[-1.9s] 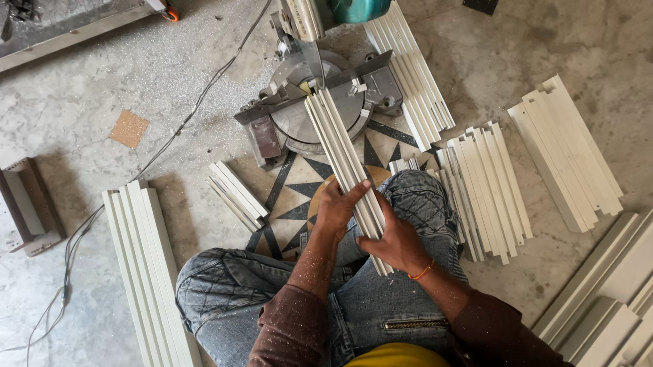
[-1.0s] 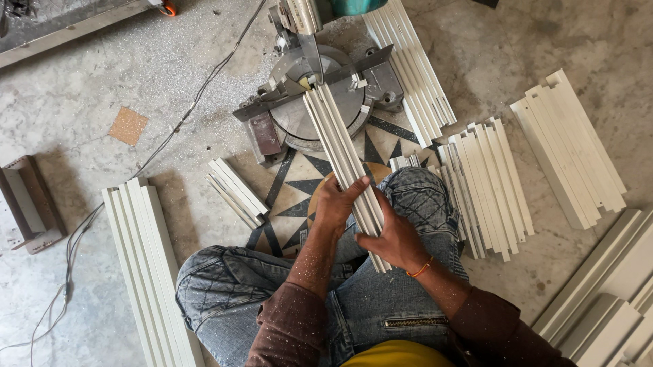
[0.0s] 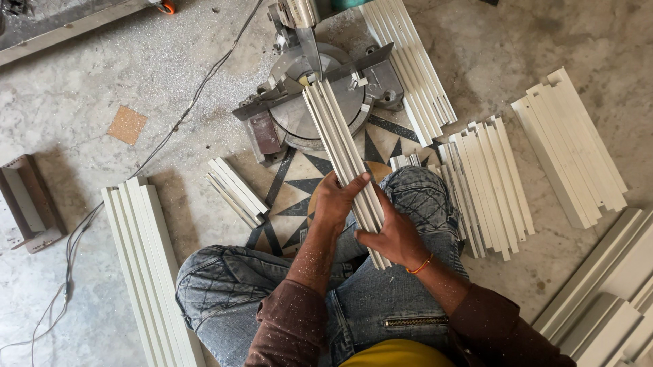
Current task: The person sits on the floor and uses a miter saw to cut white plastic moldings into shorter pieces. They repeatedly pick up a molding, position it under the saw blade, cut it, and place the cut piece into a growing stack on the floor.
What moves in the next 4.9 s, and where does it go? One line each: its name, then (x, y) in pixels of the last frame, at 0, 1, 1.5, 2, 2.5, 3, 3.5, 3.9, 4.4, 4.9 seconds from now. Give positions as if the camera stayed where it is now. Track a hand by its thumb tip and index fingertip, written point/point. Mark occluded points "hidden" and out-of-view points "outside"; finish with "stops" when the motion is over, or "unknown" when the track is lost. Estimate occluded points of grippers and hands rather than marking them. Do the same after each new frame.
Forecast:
right hand: (359, 236)/(375, 180) (358, 233)/(374, 177) (358, 233)/(374, 179) (363, 239)/(380, 186) (366, 232)/(384, 180) (366, 232)/(384, 179) (367, 231)/(383, 179) stops

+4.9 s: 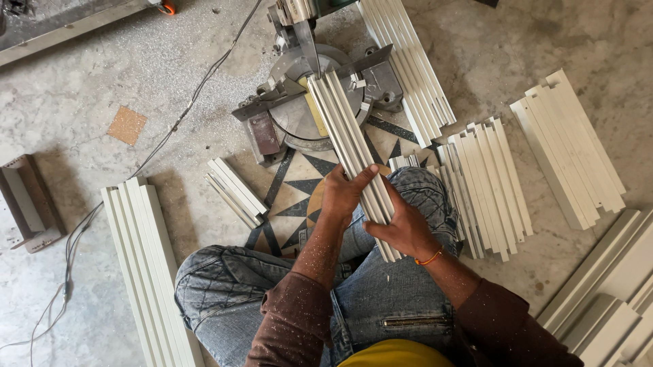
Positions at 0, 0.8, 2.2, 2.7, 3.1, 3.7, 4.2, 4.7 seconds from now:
wide grooved white molding: (355, 166) (311, 183) (365, 165) (365, 160) (363, 154) (361, 151) (355, 158) (355, 158)
left hand: (375, 168)/(364, 170) (344, 191)/(339, 187) (381, 178)/(380, 182) (382, 171)/(379, 171) (380, 163)/(377, 167) (376, 160)/(375, 163) (371, 168)/(371, 170) (372, 166)/(373, 168)
right hand: (368, 228)/(383, 176) (356, 258)/(356, 190) (378, 211)/(384, 173) (377, 203)/(382, 165) (376, 195)/(382, 156) (373, 193)/(381, 154) (369, 199)/(374, 161) (369, 199)/(373, 157)

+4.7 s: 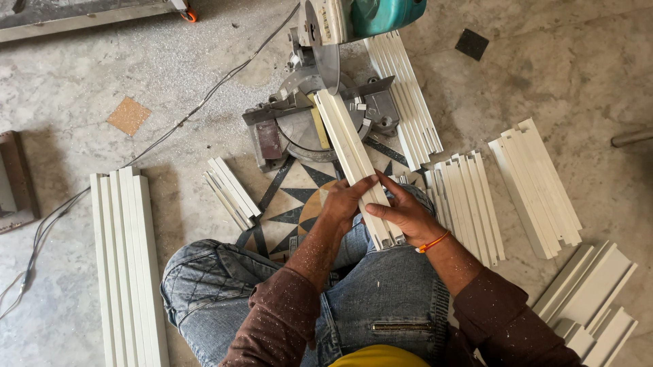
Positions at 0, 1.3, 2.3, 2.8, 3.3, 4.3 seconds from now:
wide grooved white molding: (358, 169) (286, 167) (262, 125) (263, 123) (258, 125) (236, 124)
left hand: (373, 178)/(372, 182) (253, 200)/(260, 159) (225, 147)/(227, 117) (226, 146)/(225, 114) (220, 146)/(221, 117) (193, 152)/(181, 120)
right hand: (371, 206)/(373, 171) (313, 158)/(310, 155) (300, 115)/(297, 115) (298, 111)/(295, 112) (296, 114)/(294, 114) (294, 105)/(289, 108)

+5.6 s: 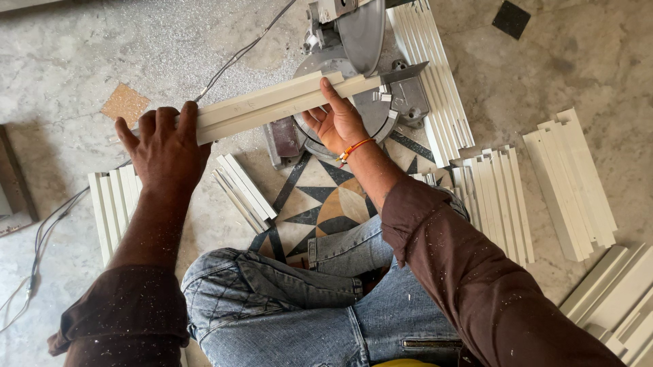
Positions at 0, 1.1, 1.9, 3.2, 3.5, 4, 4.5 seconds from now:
wide grooved white molding: (257, 108) (233, 168) (291, 173) (278, 128) (279, 124) (278, 123) (249, 135)
left hand: (203, 146)/(192, 105) (280, 213)/(259, 180) (265, 176)/(267, 169) (238, 132)/(242, 127) (237, 125)/(241, 124) (236, 125)/(241, 124) (188, 148)/(194, 144)
right hand: (326, 83)/(318, 85) (262, 182)/(268, 150) (333, 162)/(324, 155) (330, 109)/(321, 107) (329, 103)/(321, 104) (328, 102)/(318, 104) (327, 109)/(313, 112)

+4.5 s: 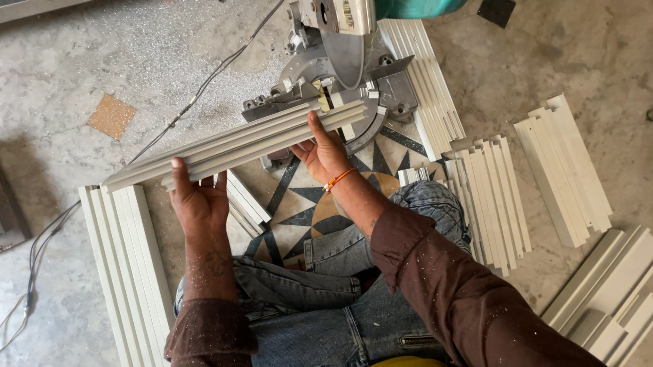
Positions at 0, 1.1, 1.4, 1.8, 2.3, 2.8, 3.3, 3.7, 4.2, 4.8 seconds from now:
wide grooved white molding: (237, 145) (236, 134) (234, 134) (233, 134) (234, 134) (208, 166) (325, 238) (493, 294) (578, 208) (544, 181)
left hand: (176, 162)/(182, 157) (165, 151)/(177, 153) (164, 154)/(173, 153) (165, 154)/(174, 156) (167, 155)/(174, 154) (142, 190)/(156, 178) (275, 258)/(276, 231) (466, 281)/(478, 254) (512, 292)/(517, 268) (514, 285)/(516, 268)
right hand: (314, 115)/(301, 118) (310, 97)/(299, 103) (311, 98)/(299, 102) (310, 98)/(299, 101) (310, 96)/(300, 98) (292, 126)/(281, 127) (390, 265)/(373, 236) (546, 348)/(473, 287) (570, 247)/(586, 213) (535, 215)/(555, 183)

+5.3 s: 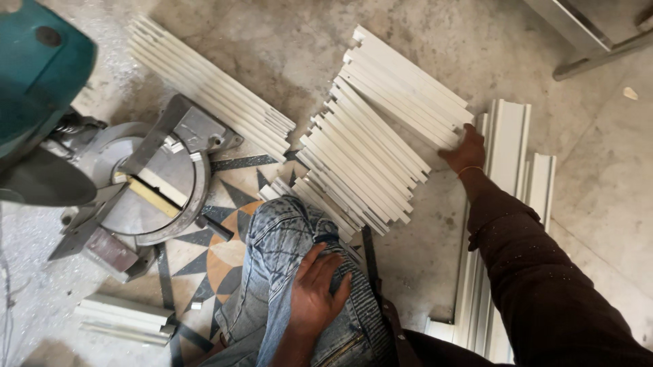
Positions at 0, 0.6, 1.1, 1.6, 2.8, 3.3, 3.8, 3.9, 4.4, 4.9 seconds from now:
narrow smooth white molding: (400, 110) (410, 120) (415, 117) (310, 214) (216, 251) (207, 237) (205, 235) stops
left hand: (347, 276)/(340, 260) (349, 274)/(342, 258) (350, 269)/(343, 252) (300, 235)/(291, 218) (193, 261)/(201, 247) (199, 259)/(212, 250) (198, 257)/(209, 247) stops
right hand: (441, 151)/(463, 127) (442, 179)/(459, 154) (447, 167)/(463, 148) (362, 277)/(375, 252) (242, 329)/(227, 273) (235, 312)/(222, 260) stops

